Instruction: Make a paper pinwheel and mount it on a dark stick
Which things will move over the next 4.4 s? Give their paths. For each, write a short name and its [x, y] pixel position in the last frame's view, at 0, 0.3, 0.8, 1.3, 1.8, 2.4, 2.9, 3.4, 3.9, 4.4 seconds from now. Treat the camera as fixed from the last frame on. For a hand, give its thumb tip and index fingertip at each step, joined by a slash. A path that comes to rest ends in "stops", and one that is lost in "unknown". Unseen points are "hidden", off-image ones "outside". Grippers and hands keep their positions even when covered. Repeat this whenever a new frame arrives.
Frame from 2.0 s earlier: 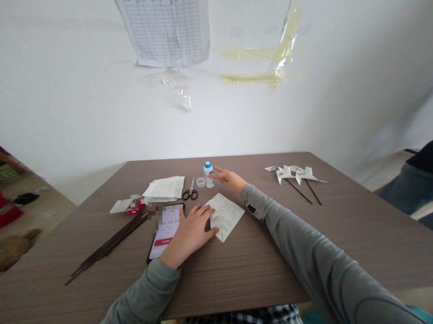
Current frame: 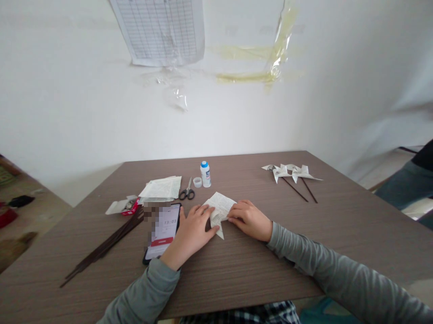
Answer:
right hand: [228, 217]/[226, 225] [229, 215]/[224, 211] [228, 214]/[226, 217] [229, 214]/[227, 217] [230, 214]/[227, 218] [230, 214]/[227, 219] [229, 217]/[227, 219] [229, 217]/[226, 218] [229, 218]/[224, 217] [227, 220]/[223, 217]

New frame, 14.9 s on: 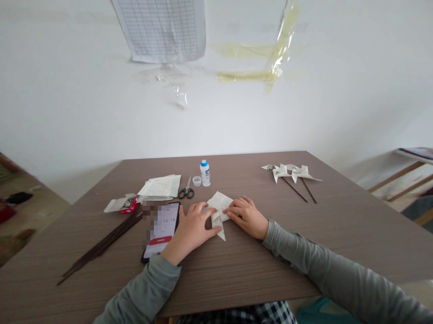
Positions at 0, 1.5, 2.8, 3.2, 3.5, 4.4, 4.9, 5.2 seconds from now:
white glue bottle with blue top: [205, 174] [205, 174] [205, 174] [205, 174] [204, 174] [238, 188] [242, 193] [240, 198]
right hand: [225, 214]/[221, 216] [233, 217]/[224, 215] [229, 201]/[222, 193] [205, 185]/[203, 168] [199, 181]/[202, 174] [236, 194]/[232, 187] [242, 197]/[234, 183] [239, 199]/[233, 186]

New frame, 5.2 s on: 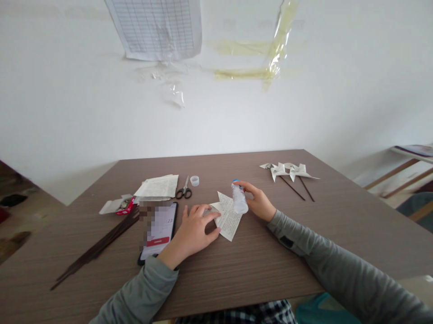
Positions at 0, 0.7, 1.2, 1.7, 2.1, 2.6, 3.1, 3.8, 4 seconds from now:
white glue bottle with blue top: [239, 197] [229, 196] [229, 198] [229, 198] [229, 199] [229, 199] [229, 199] [230, 198] [236, 194]
right hand: [238, 198]/[231, 185] [220, 206]/[229, 206] [219, 209]/[231, 209] [221, 210]/[232, 209] [222, 210]/[230, 210] [223, 209]/[230, 209] [223, 210]/[228, 209] [223, 209]/[230, 209] [227, 202]/[227, 199]

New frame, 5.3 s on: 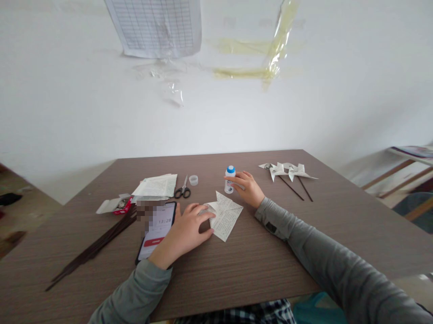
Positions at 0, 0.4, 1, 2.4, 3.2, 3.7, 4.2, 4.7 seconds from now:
white glue bottle with blue top: [230, 180] [215, 174] [201, 171] stops
left hand: [210, 229]/[215, 219] [203, 228]/[210, 217] [198, 227]/[207, 213] [209, 226]/[215, 213] [210, 226]/[215, 214] [210, 226]/[215, 215] [210, 226]/[214, 216] [211, 226]/[216, 212]
right hand: [232, 184]/[222, 180] [218, 177]/[208, 174] [208, 177]/[193, 169] [224, 227]/[224, 222] [228, 222]/[222, 219] [232, 219]/[226, 223] [225, 217]/[221, 218] [227, 215]/[222, 218]

